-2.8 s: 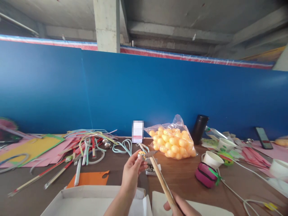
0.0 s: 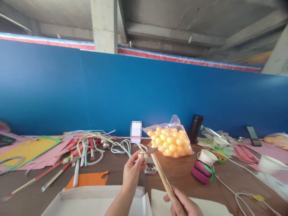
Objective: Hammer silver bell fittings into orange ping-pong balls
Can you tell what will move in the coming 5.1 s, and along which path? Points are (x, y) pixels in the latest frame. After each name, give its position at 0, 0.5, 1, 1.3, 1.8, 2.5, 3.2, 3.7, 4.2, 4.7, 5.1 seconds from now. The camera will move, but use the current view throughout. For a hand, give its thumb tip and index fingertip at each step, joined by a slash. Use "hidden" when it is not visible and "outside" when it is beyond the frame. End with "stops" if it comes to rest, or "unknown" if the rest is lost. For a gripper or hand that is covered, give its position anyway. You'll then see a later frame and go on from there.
orange ping-pong ball with silver fittings: (141, 155) (141, 157) (142, 157) (145, 158) (149, 161) (155, 163) (161, 161) (159, 162) (157, 162) stops
left hand: (142, 155)/(141, 151) (142, 156)/(141, 152) (143, 156)/(142, 152) (144, 157)/(145, 153) (150, 159)/(151, 157) (154, 163)/(154, 162) (152, 167)/(153, 170) (151, 167)/(152, 171) (149, 164)/(151, 169) (153, 156)/(151, 158) (154, 159)/(153, 163)

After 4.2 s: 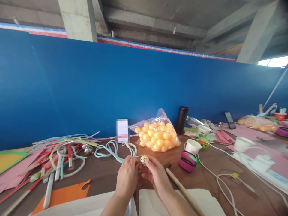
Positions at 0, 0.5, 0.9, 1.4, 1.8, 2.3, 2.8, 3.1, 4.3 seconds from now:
left hand: (136, 163)/(139, 168) (138, 156)/(137, 157) (139, 159)/(139, 163) (140, 162)/(139, 165) (138, 161)/(138, 166) (139, 160)/(138, 166) (142, 161)/(141, 166) (141, 159)/(140, 164) (134, 187)/(138, 188)

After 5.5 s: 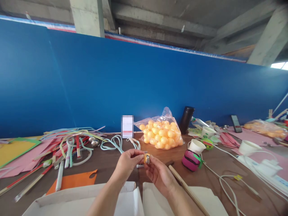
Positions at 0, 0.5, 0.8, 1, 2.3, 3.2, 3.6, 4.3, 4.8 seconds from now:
left hand: (144, 155)/(144, 154) (146, 157)/(144, 155) (146, 158)/(143, 157) (146, 158)/(143, 156) (143, 157)/(140, 159) (141, 159)/(140, 161) (141, 158)/(141, 160) (141, 157)/(140, 160) (141, 157)/(141, 157)
right hand: (151, 155)/(146, 156) (146, 160)/(145, 152) (146, 160)/(146, 152) (146, 160)/(145, 152) (144, 163)/(144, 153) (143, 164)/(142, 154) (143, 164)/(142, 154) (143, 164)/(142, 154) (144, 161)/(144, 154)

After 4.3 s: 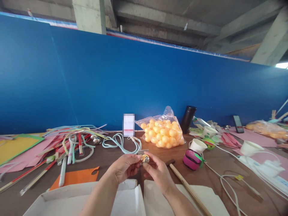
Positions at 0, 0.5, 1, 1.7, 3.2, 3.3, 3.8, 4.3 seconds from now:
orange ping-pong ball with silver fittings: (145, 159) (146, 158) (146, 158) (148, 156) (148, 157) (148, 157) (149, 157) (150, 156)
left hand: (142, 155)/(142, 158) (142, 156)/(142, 155) (142, 156)/(143, 155) (142, 152)/(146, 150) (143, 153)/(147, 153) (143, 153)/(147, 153) (143, 151)/(144, 150) (145, 155)/(147, 152)
right hand: (144, 162)/(144, 152) (146, 159)/(145, 152) (146, 160)/(145, 152) (147, 159)/(146, 151) (149, 155)/(145, 154) (150, 154)/(146, 155) (152, 153)/(148, 156) (154, 152)/(149, 154)

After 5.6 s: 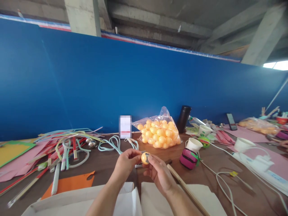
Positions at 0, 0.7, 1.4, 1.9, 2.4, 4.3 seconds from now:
orange ping-pong ball with silver fittings: (145, 158) (146, 158) (147, 157) (145, 160) (143, 162) (140, 164)
left hand: (143, 155)/(141, 154) (142, 155)/(141, 150) (141, 157)/(142, 145) (139, 160)/(143, 150) (139, 161)/(139, 163) (93, 205)/(89, 215)
right hand: (149, 156)/(144, 157) (149, 155)/(145, 156) (151, 154)/(146, 154) (148, 157)/(143, 159) (145, 159)/(141, 161) (142, 162)/(138, 166)

